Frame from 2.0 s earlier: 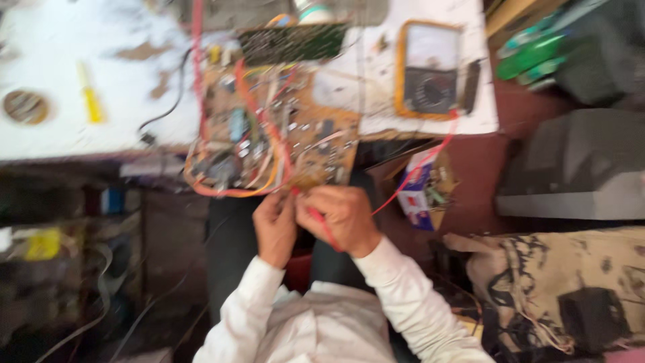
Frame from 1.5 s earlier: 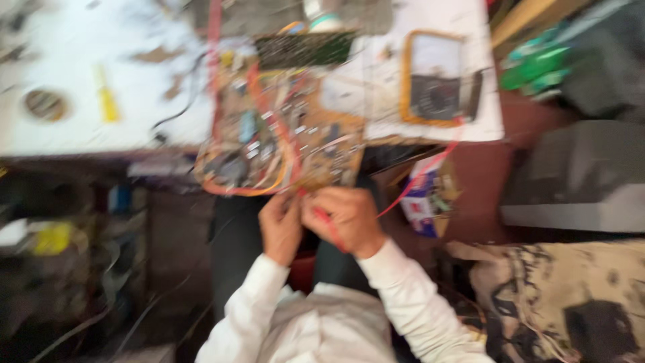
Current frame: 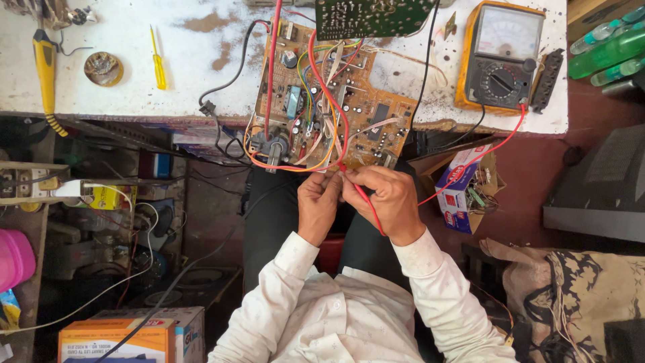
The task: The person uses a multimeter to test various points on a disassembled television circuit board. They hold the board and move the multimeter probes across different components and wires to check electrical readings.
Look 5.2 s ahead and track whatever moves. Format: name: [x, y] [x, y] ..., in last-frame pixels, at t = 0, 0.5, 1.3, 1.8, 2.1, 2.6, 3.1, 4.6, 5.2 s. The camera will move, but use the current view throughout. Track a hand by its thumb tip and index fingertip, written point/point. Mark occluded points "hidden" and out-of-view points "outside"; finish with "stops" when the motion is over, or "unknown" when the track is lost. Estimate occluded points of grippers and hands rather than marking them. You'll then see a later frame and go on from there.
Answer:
red multimeter probe: [360, 190] [358, 189] [370, 187] [390, 176] [383, 166] [377, 169] [372, 166] [366, 168] [373, 166]
right hand: [344, 179]/[350, 175] [343, 179]/[350, 175] [358, 175]/[364, 173] [379, 169]/[385, 164] [374, 158]/[382, 150] [367, 157]/[375, 156] [362, 153]/[371, 153] [356, 153]/[365, 154] [364, 153]/[373, 155]

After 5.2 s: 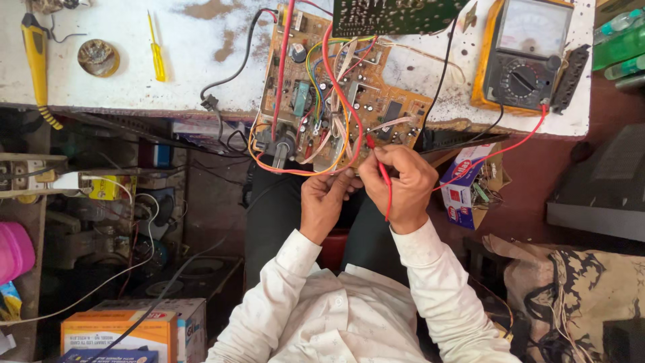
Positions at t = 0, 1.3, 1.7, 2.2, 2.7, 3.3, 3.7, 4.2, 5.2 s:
brown television circuit board: [341, 104] [336, 105] [329, 109] [334, 107] [338, 109] [341, 112] [336, 116] stops
red multimeter probe: [381, 166] [379, 166] [379, 169] [380, 169] [380, 168] [427, 148] [401, 118] [396, 117] [403, 111]
right hand: [372, 152]/[381, 154] [372, 151]/[381, 158] [371, 153]/[381, 158] [369, 155]/[379, 155] [371, 153]/[381, 157] [417, 136]/[424, 131] [392, 103]/[401, 98] [385, 104]/[396, 101] [394, 98]/[402, 94]

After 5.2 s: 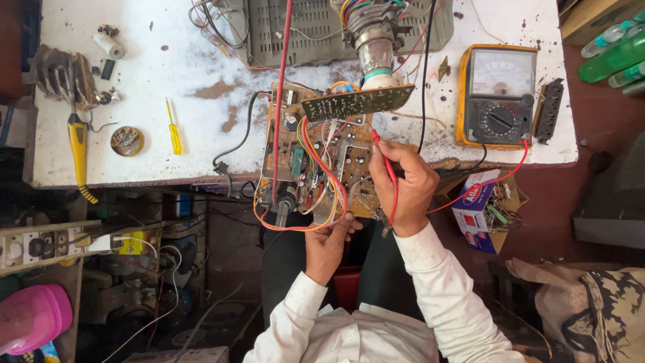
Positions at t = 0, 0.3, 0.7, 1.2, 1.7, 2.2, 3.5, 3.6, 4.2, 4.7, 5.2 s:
red multimeter probe: [386, 160] [386, 160] [387, 160] [386, 160] [389, 162] [388, 159] [403, 161] [402, 168] [390, 195] [388, 202] [398, 206]
right hand: [376, 149]/[383, 145] [375, 149]/[381, 144] [376, 150]/[383, 145] [376, 149]/[382, 141] [378, 150]/[384, 144] [377, 146]/[384, 138] [390, 156]/[392, 142] [390, 162]/[391, 150] [380, 187]/[384, 181] [378, 194]/[382, 188] [391, 200]/[396, 192]

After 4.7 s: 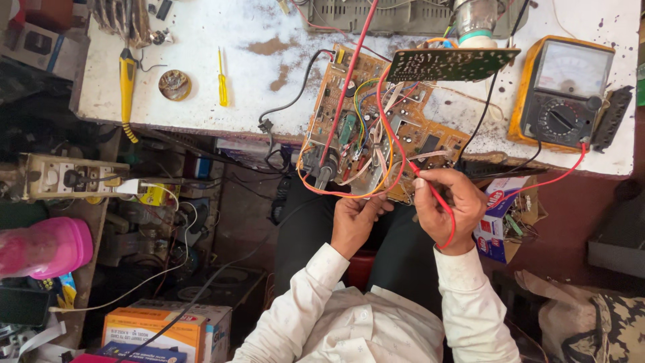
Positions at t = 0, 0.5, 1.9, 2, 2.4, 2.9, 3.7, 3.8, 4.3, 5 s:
brown television circuit board: [381, 133] [382, 132] [377, 132] [375, 131] [380, 131] [380, 131] [384, 139] [384, 139] [411, 137] [397, 134]
red multimeter probe: [431, 188] [441, 192] [633, 77] [615, 102] [566, 170] [530, 219] hidden hidden hidden hidden
black multimeter probe and lead: [491, 89] [491, 89] [559, 33] [569, 24] hidden hidden hidden hidden hidden hidden
left hand: [381, 196]/[387, 194] [383, 195]/[389, 193] [383, 191]/[388, 196] [383, 191]/[388, 195] [376, 200]/[379, 199] [288, 174]/[287, 157] [292, 181]/[299, 163] [292, 183]/[298, 168] [266, 148]/[286, 130] [294, 189]/[300, 170]
right hand: [421, 178]/[427, 172] [434, 185]/[441, 178] [580, 49]/[580, 48] [612, 86]/[612, 82] [632, 198]/[638, 185] [533, 235]/[540, 193] [462, 199]/[465, 188] [474, 201]/[470, 193] [545, 169]/[546, 176] [497, 177]/[502, 172]

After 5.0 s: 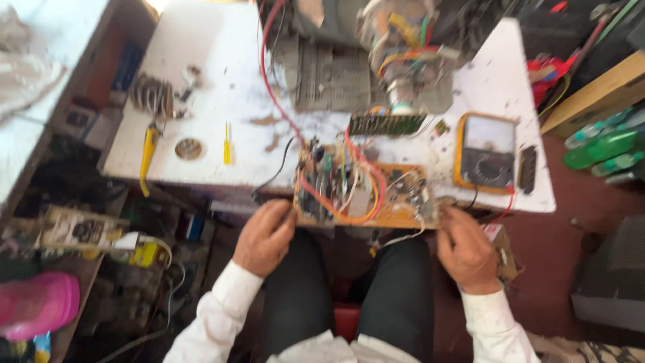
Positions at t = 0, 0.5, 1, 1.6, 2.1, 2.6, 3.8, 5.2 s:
brown television circuit board: [365, 189] [359, 190] [357, 182] [358, 181] [357, 185] [344, 184] [350, 184] [349, 193]
left hand: [289, 231]/[294, 214] [297, 240]/[301, 224] [297, 238]/[303, 222] [300, 230]/[300, 217] [301, 230]/[302, 232] [292, 231]/[293, 235] [298, 230]/[297, 230] [294, 241]/[295, 240]
right hand: [443, 221]/[445, 217] [428, 219]/[429, 215] [426, 220]/[424, 214] [438, 225]/[439, 217] [457, 238]/[461, 235] [455, 230]/[460, 223] [460, 320]/[467, 328] [483, 21]/[476, 15]

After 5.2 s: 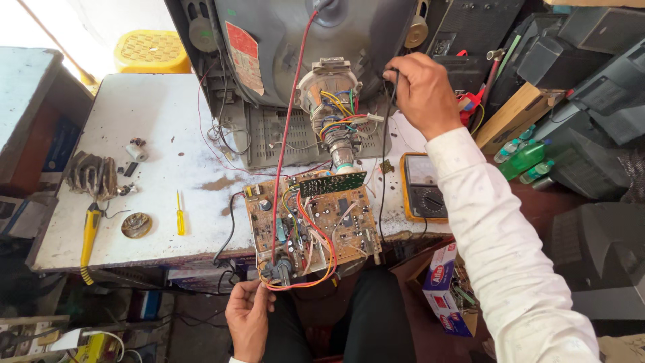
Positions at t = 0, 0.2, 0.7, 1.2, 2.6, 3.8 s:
brown television circuit board: [310, 227] [313, 226] [314, 214] stops
red multimeter probe: hidden hidden hidden hidden [520, 303] [344, 283]
black multimeter probe and lead: [387, 111] [386, 112] [379, 155] [372, 195] stops
right hand: [396, 71]/[390, 66] [389, 74]/[383, 73] [409, 112]/[410, 106] [438, 258]/[457, 244] [514, 298]/[511, 297] [340, 288]/[341, 276]

